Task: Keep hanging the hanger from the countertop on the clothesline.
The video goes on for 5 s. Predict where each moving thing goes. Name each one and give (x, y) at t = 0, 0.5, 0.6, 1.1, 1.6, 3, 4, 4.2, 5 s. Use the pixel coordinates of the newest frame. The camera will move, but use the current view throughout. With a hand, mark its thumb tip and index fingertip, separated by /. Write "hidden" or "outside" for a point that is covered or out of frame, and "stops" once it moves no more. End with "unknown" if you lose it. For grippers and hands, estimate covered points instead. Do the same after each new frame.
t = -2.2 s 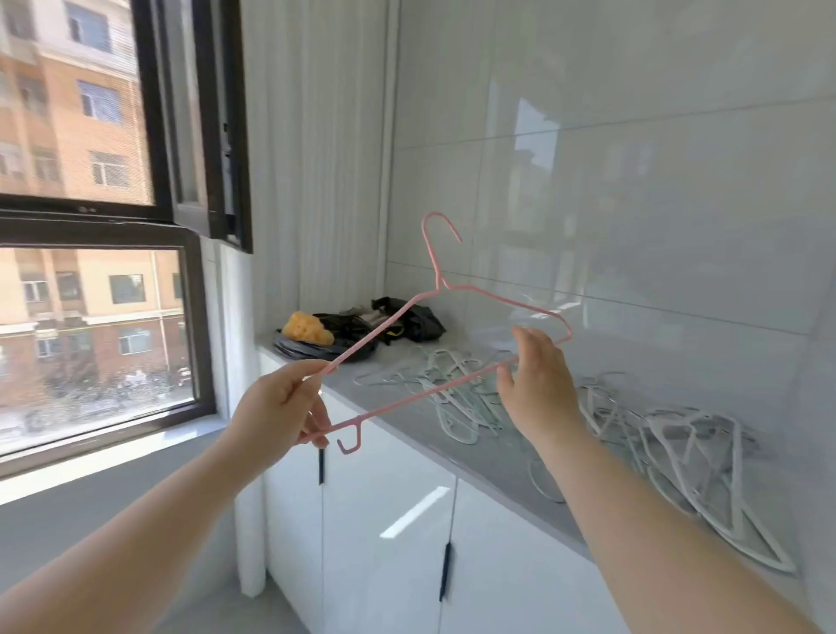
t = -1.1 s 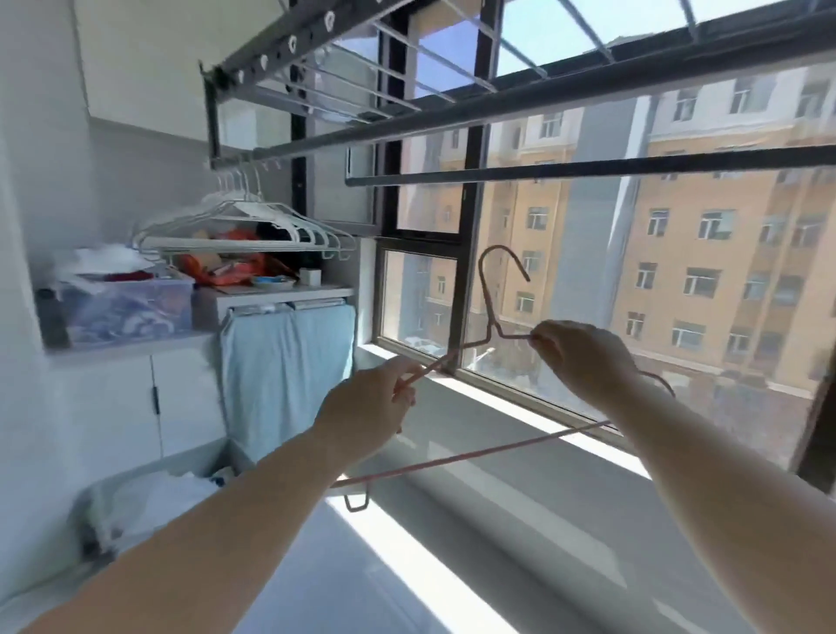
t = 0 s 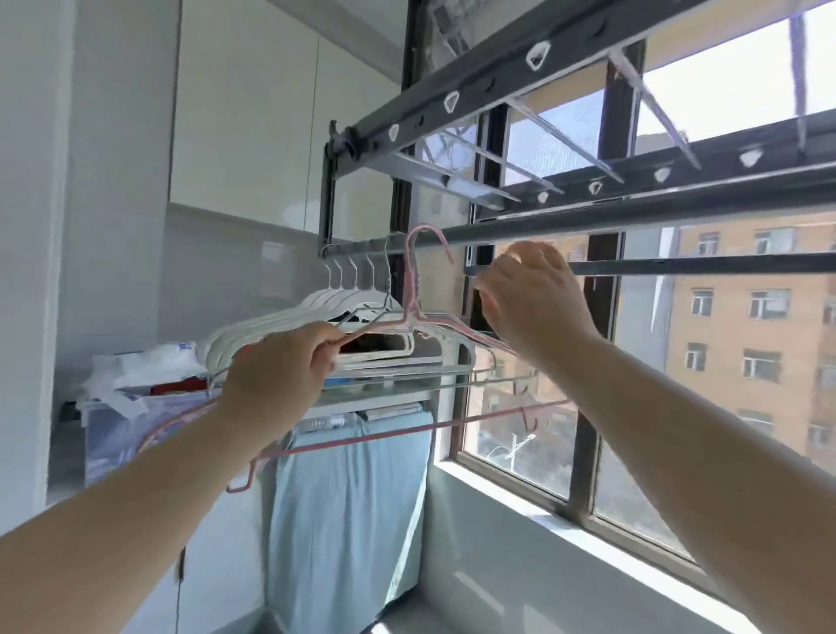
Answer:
pink wire hanger: (398, 369) (421, 322) (430, 322) (452, 347) stops
left hand: (334, 338)/(345, 332) (361, 296)/(374, 292) (371, 295)/(385, 293) (398, 315)/(405, 311) (406, 313)/(404, 284) unknown
right hand: (483, 286)/(481, 276) (535, 234)/(541, 209) (537, 236)/(541, 211) (551, 245)/(553, 213) (565, 260)/(555, 213) unknown

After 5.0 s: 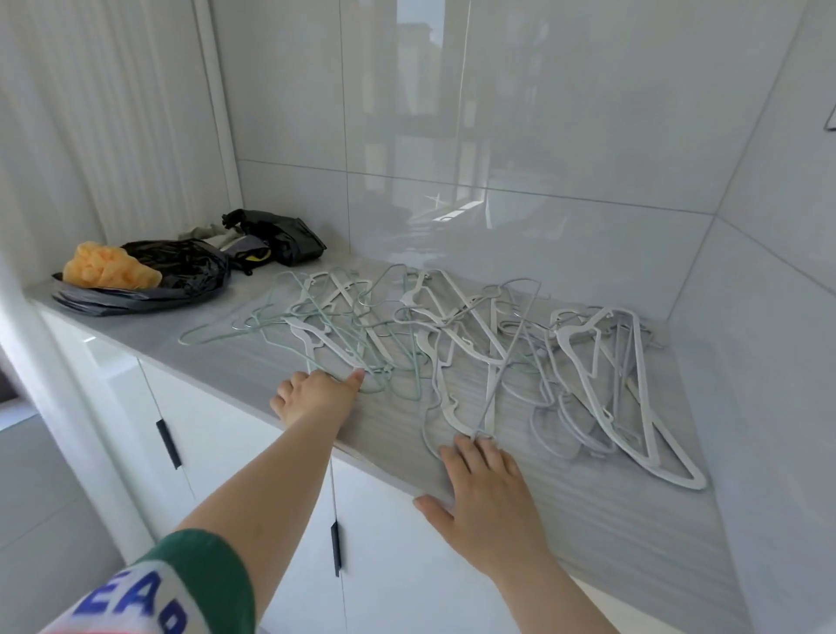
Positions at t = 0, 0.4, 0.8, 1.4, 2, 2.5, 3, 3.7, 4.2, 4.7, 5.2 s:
pale green wire hanger: (290, 340) (277, 341) (278, 341) (270, 297) outside hidden hidden hidden hidden hidden hidden
left hand: (357, 368)/(322, 382) (308, 379)/(295, 378) (243, 379)/(252, 365) (191, 366)/(216, 357) outside unknown
right hand: (416, 504)/(445, 475) (414, 507)/(448, 477) (419, 512)/(453, 480) (426, 517)/(447, 485) (219, 279)/(235, 185) unknown

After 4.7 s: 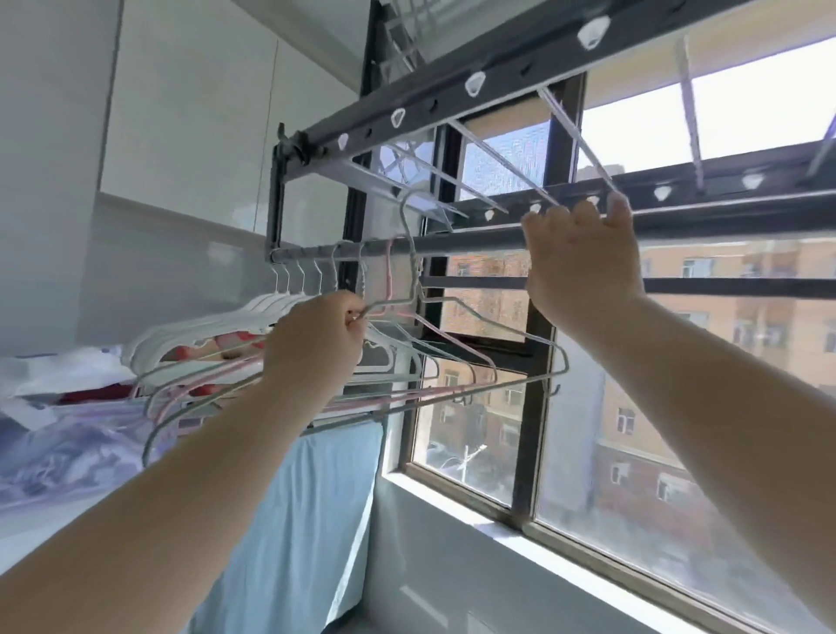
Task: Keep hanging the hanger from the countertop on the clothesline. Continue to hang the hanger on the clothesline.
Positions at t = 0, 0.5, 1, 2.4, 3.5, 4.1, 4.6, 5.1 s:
pale green wire hanger: (402, 346) (411, 365) (414, 364) hidden hidden hidden hidden hidden
left hand: (360, 307)/(367, 300) (377, 328)/(382, 319) (385, 332)/(382, 317) unknown

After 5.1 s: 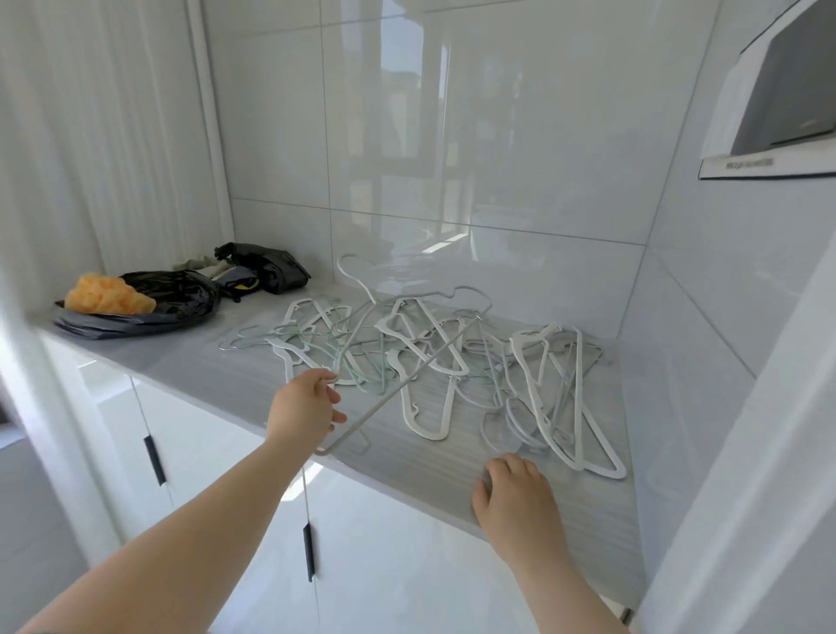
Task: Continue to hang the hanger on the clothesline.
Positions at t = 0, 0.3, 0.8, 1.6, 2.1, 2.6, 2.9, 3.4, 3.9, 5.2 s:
grey notched wire hanger: (389, 340) (391, 326) (368, 351) (362, 361) (299, 318) (62, 321) hidden hidden hidden hidden
white plastic hanger: (559, 395) (559, 395) (565, 401) (555, 405) (555, 404) (556, 412) stops
left hand: (314, 380)/(336, 374) (292, 373)/(319, 365) (248, 398)/(280, 388) (256, 401)/(285, 387) (182, 387)/(219, 366) outside unknown
right hand: (475, 524)/(485, 509) (479, 465)/(479, 456) (552, 441)/(562, 407) (569, 467)/(556, 427) (559, 465)/(548, 442) (387, 331)/(404, 258) unknown

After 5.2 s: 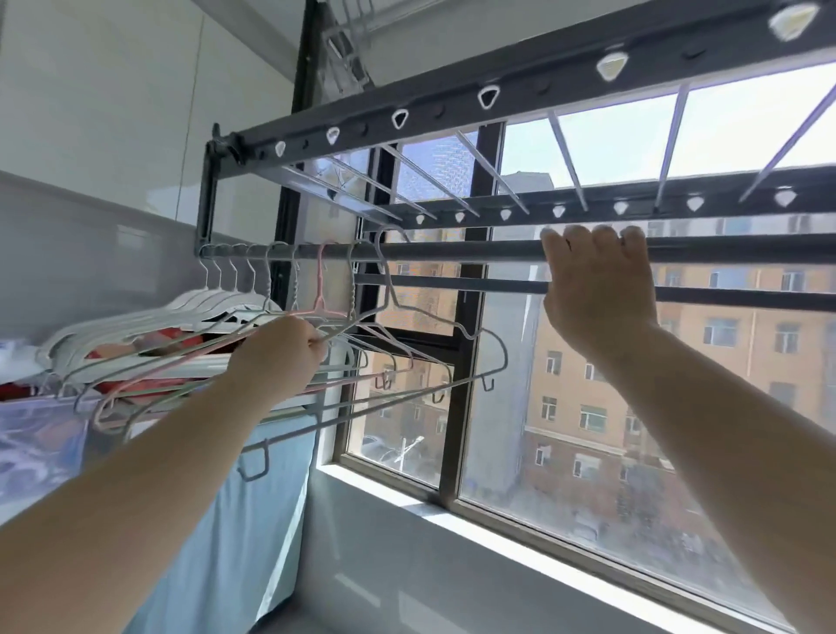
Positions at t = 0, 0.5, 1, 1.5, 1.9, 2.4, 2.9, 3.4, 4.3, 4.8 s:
left hand: (322, 336)/(315, 363) (333, 352)/(325, 357) (405, 367)/(414, 350) outside unknown
right hand: (561, 272)/(552, 224) (557, 277)/(553, 220) (586, 422)/(574, 366) outside unknown

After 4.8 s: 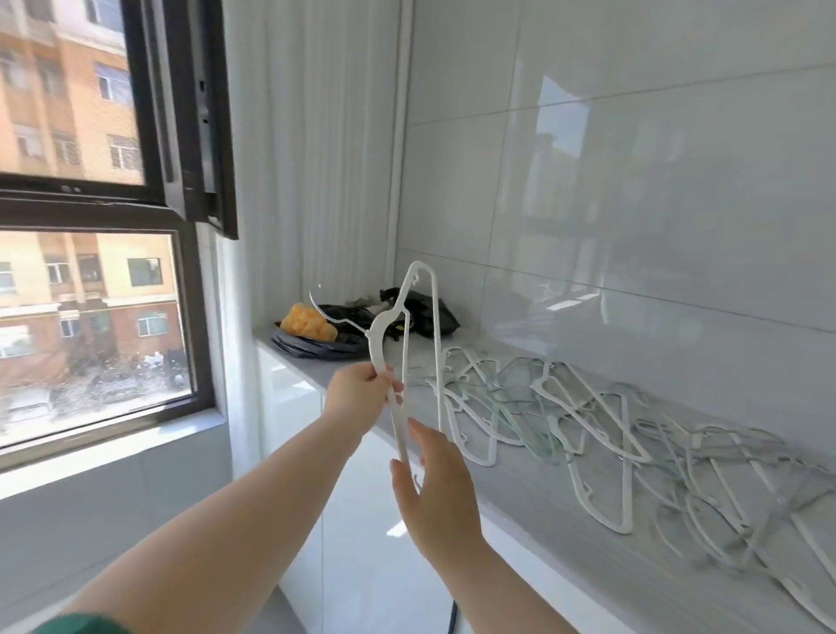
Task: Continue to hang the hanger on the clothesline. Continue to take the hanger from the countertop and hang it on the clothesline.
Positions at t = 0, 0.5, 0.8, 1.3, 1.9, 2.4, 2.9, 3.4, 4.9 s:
white plastic hanger: (408, 373) outside hidden hidden hidden hidden hidden hidden hidden
left hand: (388, 367)/(399, 376) outside unknown
right hand: (395, 452)/(401, 409) outside unknown

